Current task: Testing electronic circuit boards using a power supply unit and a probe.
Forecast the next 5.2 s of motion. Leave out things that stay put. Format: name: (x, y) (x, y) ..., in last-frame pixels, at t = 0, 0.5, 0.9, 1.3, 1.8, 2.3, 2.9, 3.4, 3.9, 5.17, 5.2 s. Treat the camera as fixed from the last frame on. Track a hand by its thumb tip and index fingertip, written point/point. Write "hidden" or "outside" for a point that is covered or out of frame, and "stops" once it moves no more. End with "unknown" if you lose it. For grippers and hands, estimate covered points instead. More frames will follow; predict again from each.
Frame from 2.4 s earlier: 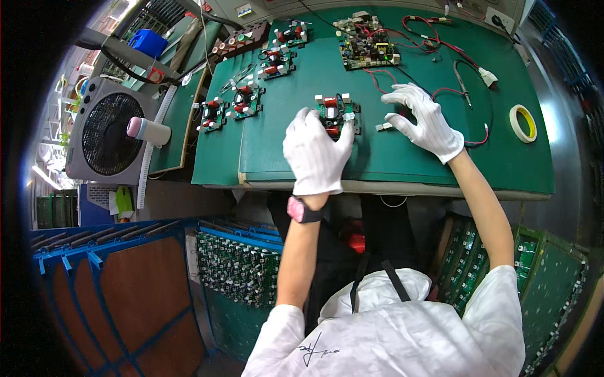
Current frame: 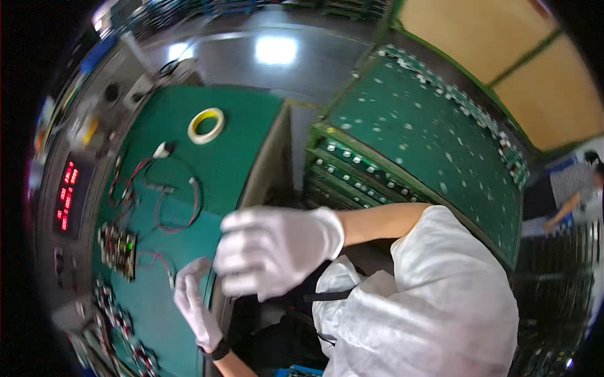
green circuit board with red capacitors: hidden (514, 159) (514, 159) (523, 159) (323, 209) (176, 308) (167, 315) (169, 315) (167, 316) (163, 321) (163, 321)
white power connector with red wires: (172, 281) (172, 281) (172, 281) (172, 281) (172, 281) (172, 281) (172, 287) (151, 297) (152, 308) (152, 316) (152, 316)
left hand: (192, 279)/(194, 272) (182, 266)/(178, 262) (175, 269)/(172, 266) (174, 270)/(171, 265) (271, 240)/(300, 222) (157, 322)/(155, 311) (152, 319)/(145, 314) (163, 312)/(158, 311) (162, 316)/(165, 311) (167, 300)/(159, 298) (176, 284)/(168, 281)
right hand: (265, 292)/(238, 282) (474, 123)/(482, 118) (507, 152)/(521, 152) (517, 150)/(529, 155) (335, 224)/(341, 178) (217, 309)/(179, 291) (174, 277)/(166, 276) (156, 290)/(149, 289) (160, 293)/(149, 302) (148, 184)/(159, 169) (154, 185)/(165, 169)

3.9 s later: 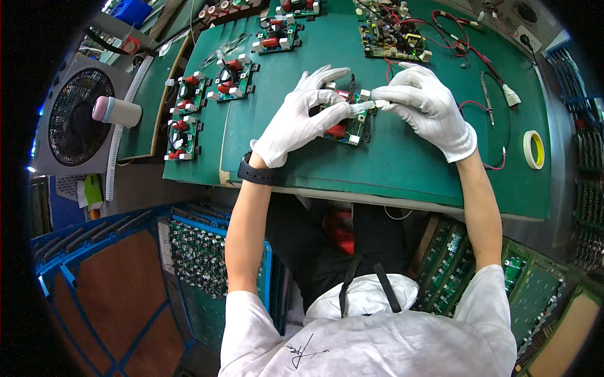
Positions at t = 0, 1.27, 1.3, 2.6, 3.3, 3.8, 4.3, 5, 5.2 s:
white power connector with red wires: (377, 105) (384, 118) stops
grey test probe with red lead: (488, 100) (489, 103) (486, 104) (594, 133) (572, 131) (459, 68) (425, 80) (412, 112) (409, 104)
left hand: (346, 110)/(347, 110) (410, 141)/(414, 129) (435, 156)/(440, 146) (459, 191)/(456, 161) (288, 173)/(347, 114) (299, 94)/(299, 73) (313, 97)/(316, 77) (320, 109)/(319, 101) (319, 104)/(316, 98)
right hand: (390, 110)/(375, 93) (487, 80)/(493, 86) (481, 83)/(490, 91) unknown

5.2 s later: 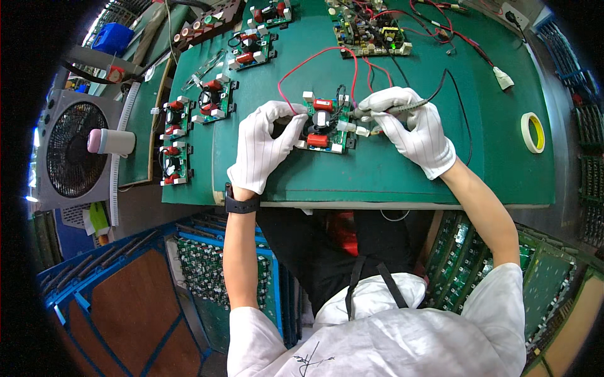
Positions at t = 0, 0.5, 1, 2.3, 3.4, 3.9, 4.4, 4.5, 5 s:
grey test probe with red lead: (393, 110) (398, 126) (387, 107) (420, 135) (389, 155) (390, 155) (368, 57) (352, 63) (322, 78)
left hand: (301, 120)/(298, 113) (314, 132)/(311, 126) (302, 119)/(300, 117) (302, 118)/(302, 115) (309, 124)/(307, 120) (311, 125)/(309, 120) (309, 117)/(305, 112) (310, 120)/(305, 117) (307, 119)/(300, 117)
right hand: (374, 118)/(368, 106) (382, 129)/(380, 123) (372, 117)/(366, 105) (402, 138)/(415, 124) (370, 155)/(367, 149) (368, 156)/(365, 151) (349, 65)/(349, 52) (331, 77)/(329, 63) (311, 99)/(311, 87)

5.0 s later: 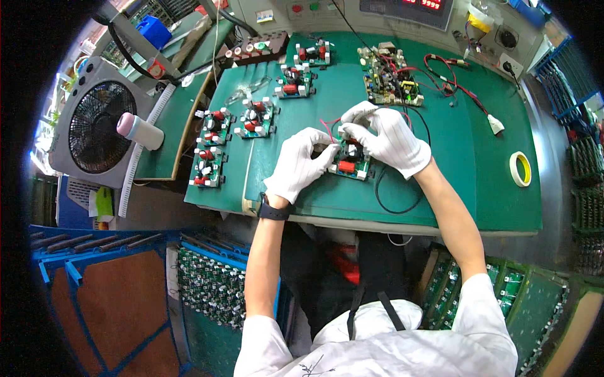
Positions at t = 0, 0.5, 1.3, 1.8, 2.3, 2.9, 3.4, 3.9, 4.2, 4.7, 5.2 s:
white power connector with red wires: (385, 162) (385, 162) (385, 162) (385, 162) (385, 162) (385, 162) (385, 162) (385, 162) (385, 162) (377, 152) (409, 156)
grey test probe with red lead: (359, 119) (360, 131) (364, 125) (349, 131) (352, 146) (352, 140) (353, 141) (446, 108) (471, 134) (475, 141) (475, 141)
left hand: (338, 150)/(332, 149) (339, 153)/(334, 150) (329, 153)/(331, 147) (329, 151)/(328, 146) (334, 157)/(332, 154) (334, 155)/(331, 150) (334, 155)/(332, 150) (407, 159)/(407, 152) (449, 204)/(444, 200) (366, 158)/(369, 148) (366, 153)/(359, 140)
right hand: (349, 134)/(349, 124) (350, 138)/(350, 130) (354, 134)/(355, 128) (340, 149)/(339, 139) (343, 160)/(342, 152) (342, 157)/(340, 147) (343, 158)/(341, 149) (450, 93)/(434, 87) (469, 122)/(467, 118) (378, 161)/(376, 145) (411, 159)/(411, 144)

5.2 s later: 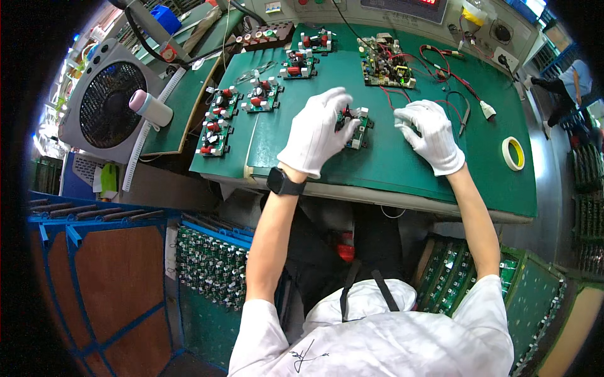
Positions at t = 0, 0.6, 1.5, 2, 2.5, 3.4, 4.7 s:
green circuit board with red capacitors: (351, 127) (320, 121) hidden hidden hidden hidden (254, 132)
green circuit board with red capacitors: hidden hidden hidden outside outside outside (348, 129)
white power connector with red wires: (398, 123) (387, 141) (387, 141) (387, 141) hidden hidden (384, 145)
left hand: (358, 121)/(351, 108) (320, 118)/(304, 124) (306, 128)/(303, 113) (318, 128)/(314, 120) (318, 125)/(313, 119) (456, 239)/(455, 234) (335, 108)/(331, 104)
right hand: (401, 129)/(401, 115) (417, 134)/(417, 125) (448, 205)/(455, 199) (529, 340)/(532, 343) outside (520, 359)/(535, 363) (401, 144)/(403, 138)

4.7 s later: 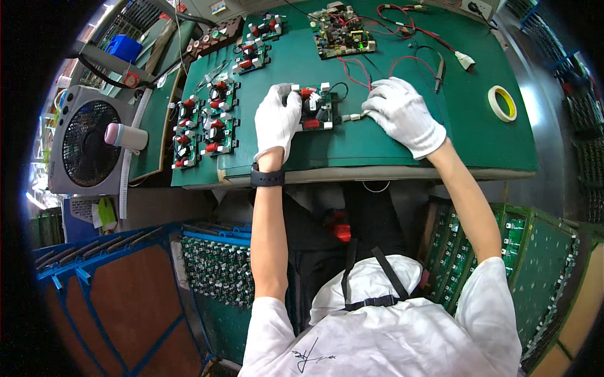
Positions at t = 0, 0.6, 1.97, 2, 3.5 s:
white power connector with red wires: (352, 118) (342, 66) (317, 102) (316, 102) (328, 107)
left hand: (294, 91)/(291, 87) (329, 109)/(311, 96) (303, 102)/(299, 97) (303, 102)/(298, 97) (392, 123)/(371, 123)
right hand: (372, 113)/(372, 106) (355, 71)/(354, 66) (327, 110)/(315, 100) (326, 110)/(314, 100) (433, 64)/(447, 64)

